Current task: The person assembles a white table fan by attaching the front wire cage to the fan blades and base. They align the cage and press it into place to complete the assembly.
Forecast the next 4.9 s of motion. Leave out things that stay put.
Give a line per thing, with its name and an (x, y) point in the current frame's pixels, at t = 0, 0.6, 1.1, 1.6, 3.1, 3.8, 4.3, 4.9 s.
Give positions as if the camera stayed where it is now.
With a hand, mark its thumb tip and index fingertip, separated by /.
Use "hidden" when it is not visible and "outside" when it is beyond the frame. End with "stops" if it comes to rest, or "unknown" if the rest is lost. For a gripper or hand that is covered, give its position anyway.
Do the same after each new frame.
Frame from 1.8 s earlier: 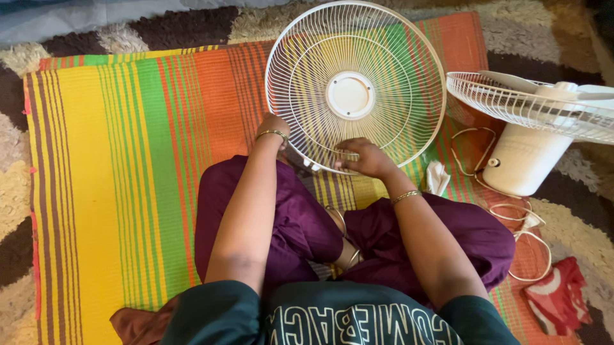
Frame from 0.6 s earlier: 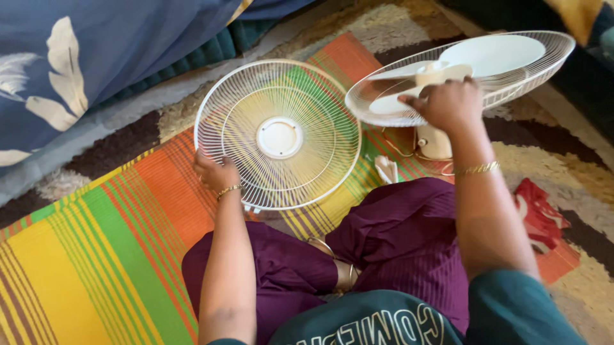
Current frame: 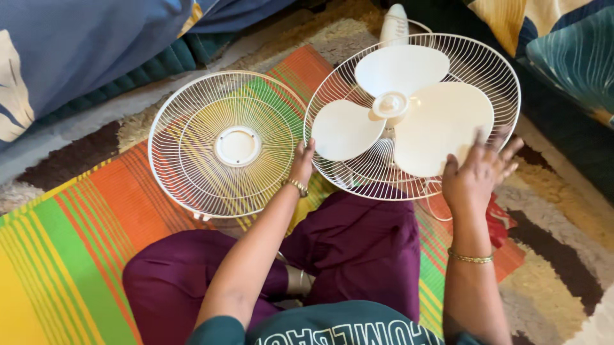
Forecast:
white round front wire cage: (235, 145) (233, 144) (189, 146) (167, 158) (155, 168) (155, 168) (151, 169) (153, 162)
white table fan body with blades: (401, 113) (380, 111) (364, 120) (361, 121) (303, 135) (298, 159) (292, 154) (297, 155)
left hand: (312, 141)/(305, 142) (282, 191)/(284, 187) (169, 203)/(169, 204) (242, 156)/(240, 148) (198, 153)/(183, 129) (197, 195)/(178, 169) (171, 183)/(164, 170) (206, 198)/(205, 189)
right hand: (450, 159)/(480, 131) (448, 144)/(438, 132) (438, 146)/(430, 137) (432, 151)/(431, 127) (392, 186)/(382, 178) (358, 231)/(326, 205) (340, 237)/(309, 208) (333, 240)/(308, 211)

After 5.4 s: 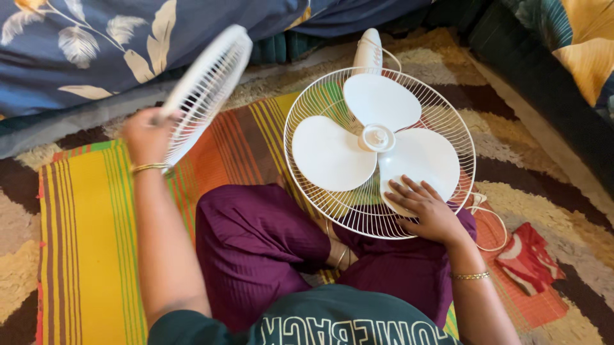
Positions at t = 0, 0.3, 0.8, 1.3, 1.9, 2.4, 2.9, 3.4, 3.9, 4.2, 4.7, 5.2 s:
white round front wire cage: (204, 96) (130, 108) (151, 43) (329, 29) (373, 87) (353, 135) (373, 155) (377, 153) (386, 153) (387, 155) (400, 156) (394, 158)
white table fan body with blades: (378, 144) (382, 144) (373, 132) (376, 137) (366, 170) (385, 162) stops
left hand: (179, 114)/(167, 114) (32, 158)/(30, 158) outside/(28, 164) (210, 116)/(217, 123) (253, 134)/(260, 144) (258, 155)/(267, 174) (272, 158)/(283, 168) (269, 115)/(280, 130) (311, 96)/(312, 106) (315, 97)/(318, 109) (313, 112)/(314, 115) (313, 117)/(314, 123)
right hand: (401, 222)/(385, 192) (403, 220)/(388, 191) (391, 188)/(391, 159) (424, 172)/(425, 155) (354, 238)/(339, 229) (423, 199)/(415, 181) (468, 210)/(444, 194) (485, 205)/(442, 189) (487, 209)/(461, 202) (481, 220)/(463, 208) (500, 210)/(507, 201) (478, 209)/(490, 200)

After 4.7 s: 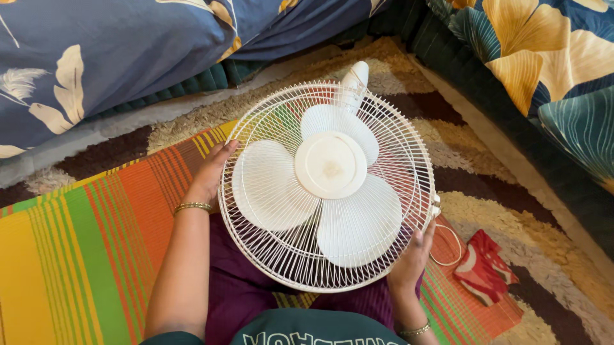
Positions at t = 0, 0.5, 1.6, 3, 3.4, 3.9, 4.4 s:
white round front wire cage: (328, 179) (326, 180) (308, 192) (343, 165) (345, 165) (345, 169) (341, 170)
white table fan body with blades: (324, 188) (323, 187) (309, 197) (336, 176) (337, 175) (337, 179) (334, 180)
left hand: (234, 143)/(241, 143) (236, 148)/(243, 151) (213, 169)/(226, 174) (277, 98)/(272, 98) (285, 99)/(278, 98) (283, 104)/(274, 100) (292, 113)/(280, 102)
right hand: (423, 229)/(433, 217) (410, 225)/(423, 213) (417, 204)/(414, 207) (428, 202)/(421, 195) (430, 202)/(421, 198) (430, 201)/(418, 199) (425, 155)/(417, 159)

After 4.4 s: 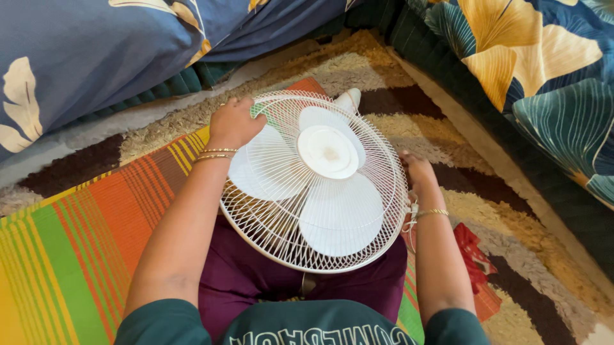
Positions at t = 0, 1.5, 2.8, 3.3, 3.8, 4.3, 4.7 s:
white round front wire cage: (319, 173) (267, 192) (242, 205) (254, 196) (253, 194) (259, 200) (257, 203)
white table fan body with blades: (313, 183) (271, 188) (223, 177) (209, 177) (164, 178) (189, 171) (202, 172)
left hand: (262, 118)/(249, 106) (209, 158)/(192, 129) (136, 189)/(145, 197) (143, 185)/(161, 194) (142, 189)/(162, 193) (142, 191)/(166, 191) (148, 198)/(167, 199)
right hand: (404, 152)/(397, 157) (369, 147)/(366, 149) (317, 130)/(318, 148) (320, 120)/(324, 131) (311, 124)/(323, 136) (325, 125)/(338, 131) (317, 130)/(328, 141)

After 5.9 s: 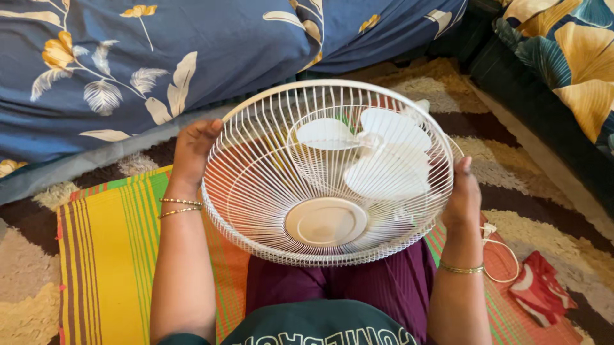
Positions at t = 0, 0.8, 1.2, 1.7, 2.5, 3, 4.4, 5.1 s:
white round front wire cage: (326, 182) (317, 193) (311, 194) (303, 193) (296, 190) (292, 189) (287, 187) (327, 185)
left hand: (218, 123)/(218, 143) (335, 94)/(294, 103) (327, 99)/(280, 117) (310, 101)/(264, 115) (276, 96)/(237, 112) (252, 96)/(226, 115) (202, 98)/(190, 126) (276, 93)/(245, 122)
right hand: (467, 160)/(440, 158) (392, 106)/(390, 120) (384, 107)/(379, 122) (374, 110)/(373, 124) (383, 110)/(379, 123) (372, 106)/(363, 118) (407, 149)/(395, 152) (434, 114)/(419, 122)

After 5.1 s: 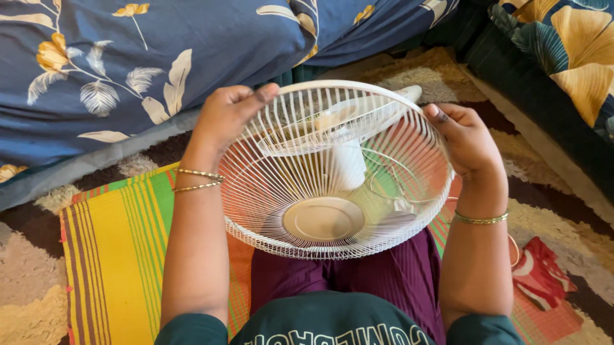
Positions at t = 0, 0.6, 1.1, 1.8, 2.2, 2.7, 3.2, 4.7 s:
white round front wire cage: (328, 180) (342, 184) (333, 181) (323, 178) (310, 170) (303, 171) (249, 172) (373, 161)
white table fan body with blades: (342, 137) (342, 137) (342, 137) (342, 137) (342, 137) (342, 137) (336, 136) (372, 178)
left hand: (274, 89)/(244, 119) (307, 95)/(268, 125) (291, 89)/(260, 118) (261, 87)/(243, 115) (235, 83)/(221, 111) (215, 96)/(204, 126) (107, 168)/(135, 161) (272, 170)/(289, 199)
right hand: (432, 107)/(418, 115) (512, 129)/(481, 127) (459, 140)/(439, 144) (438, 144)/(425, 145) (428, 152)/(414, 152) (426, 148)/(400, 146) (361, 107)/(360, 104) (391, 267)/(390, 259)

